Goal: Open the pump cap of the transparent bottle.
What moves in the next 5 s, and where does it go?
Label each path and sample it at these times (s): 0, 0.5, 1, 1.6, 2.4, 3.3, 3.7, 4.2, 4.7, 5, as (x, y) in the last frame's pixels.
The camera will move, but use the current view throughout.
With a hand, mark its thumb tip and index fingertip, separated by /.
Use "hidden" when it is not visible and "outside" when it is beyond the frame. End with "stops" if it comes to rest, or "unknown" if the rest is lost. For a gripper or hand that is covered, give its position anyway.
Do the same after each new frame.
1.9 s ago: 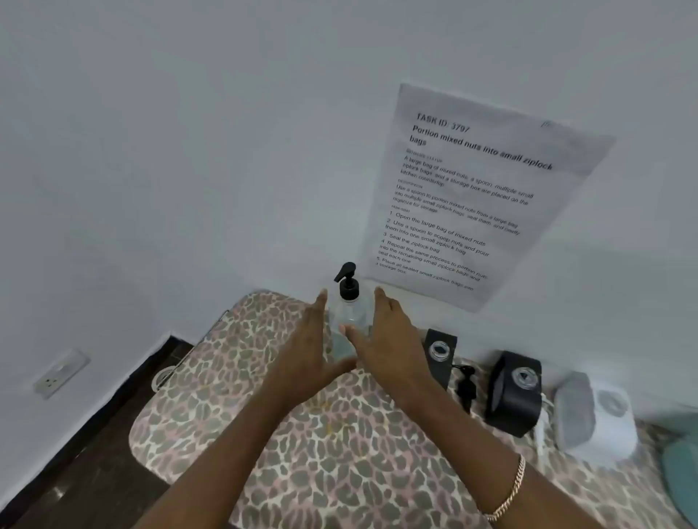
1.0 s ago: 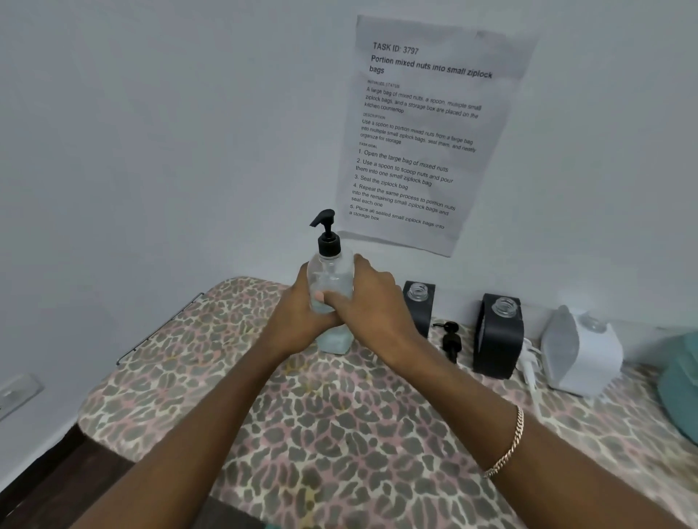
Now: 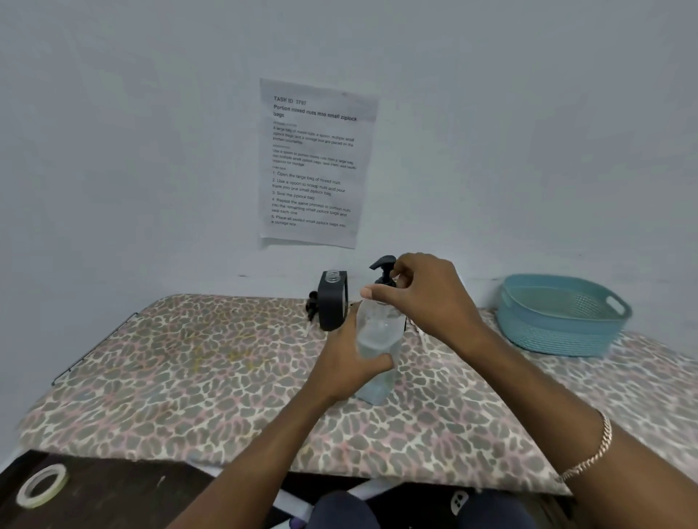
black pump cap with long tube: (385, 275) (379, 269) (378, 277) (380, 273) (377, 275) (378, 274) (378, 276) (380, 275) (381, 264) (381, 234)
left hand: (391, 358)/(381, 303) (394, 339)/(373, 300) (385, 342)/(370, 297) (385, 342)/(370, 298) (381, 343)/(369, 299) stops
right hand: (363, 288)/(393, 286) (359, 284)/(400, 285) (380, 299)/(362, 273) (366, 293)/(369, 264) (364, 295)/(378, 275) (380, 289)/(370, 262) (386, 292)/(370, 265) (382, 293)/(371, 265) (370, 282)/(372, 262) (371, 253)/(375, 231)

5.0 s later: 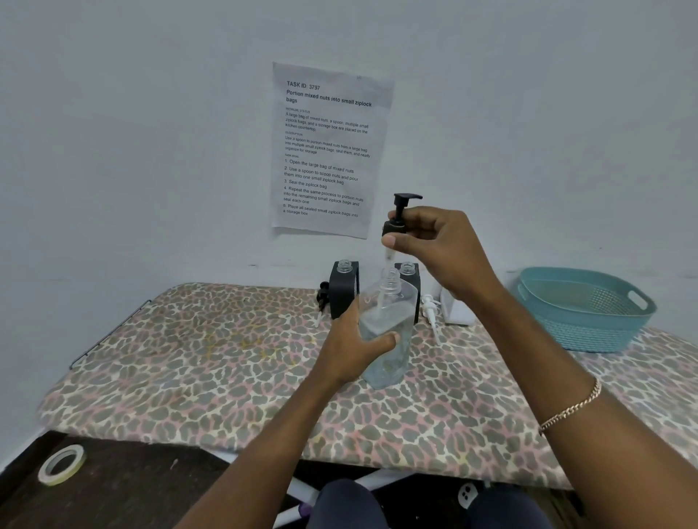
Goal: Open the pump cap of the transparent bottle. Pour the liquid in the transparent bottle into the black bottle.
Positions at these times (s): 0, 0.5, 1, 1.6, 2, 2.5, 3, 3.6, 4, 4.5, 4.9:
transparent bottle: (387, 330) (388, 331) (387, 324) (387, 324) (387, 324) (387, 324) (387, 324) (387, 327) (365, 317) (281, 312) (273, 309)
black pump cap with long tube: (396, 222) (397, 175) (341, 93) (208, 241) (213, 314) (218, 319) stops
left hand: (392, 336)/(382, 293) (401, 336)/(382, 290) (340, 253)/(320, 229) (223, 295)/(224, 300) (224, 352)/(212, 358) (224, 348)/(216, 358) (321, 317)/(308, 304) (407, 333)/(373, 301) (378, 315)/(353, 295) (297, 306)/(270, 289) (287, 305)/(263, 286)
right hand: (386, 242)/(390, 219) (389, 194)/(391, 170) (330, 115)/(331, 102) (197, 254)/(205, 251) (205, 325)/(228, 328) (212, 326)/(235, 326) (279, 274)/(283, 260) (420, 285)/(414, 273) (403, 276)/(397, 275) (324, 292)/(354, 284) (327, 288)/(353, 284)

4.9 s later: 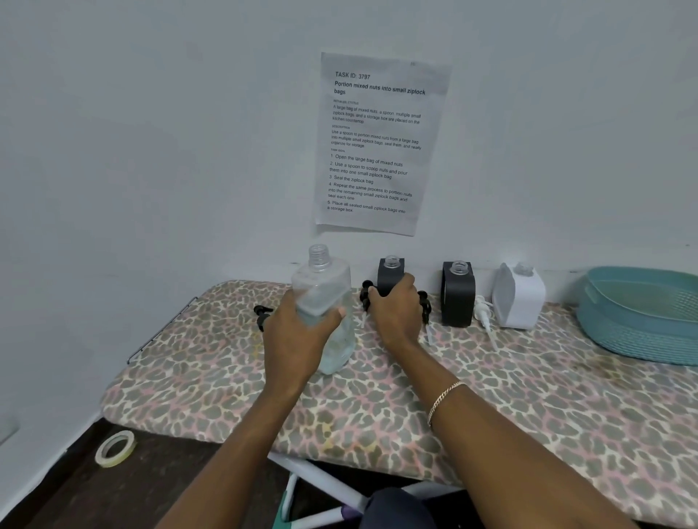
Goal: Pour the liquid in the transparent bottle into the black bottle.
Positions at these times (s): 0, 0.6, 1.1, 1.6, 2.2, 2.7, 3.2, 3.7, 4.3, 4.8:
transparent bottle: (324, 310) (346, 312) (396, 329) (405, 333) (398, 326) (394, 323) (392, 320) stops
black bottle: (390, 284) (430, 305) (482, 351) (484, 361) (482, 366) stops
left hand: (339, 306)/(313, 286) (364, 310)/(332, 286) (410, 345)/(383, 316) (406, 360)/(391, 319) (394, 352)/(395, 310) (387, 349)/(397, 307) (386, 351)/(398, 306) (383, 340)/(399, 302) (383, 335)/(400, 300) (382, 334)/(400, 298)
right hand: (373, 287)/(400, 284) (411, 312)/(434, 306) (460, 360)/(486, 343) (467, 375)/(491, 355) (466, 381)/(489, 362) (471, 382)/(489, 363) stops

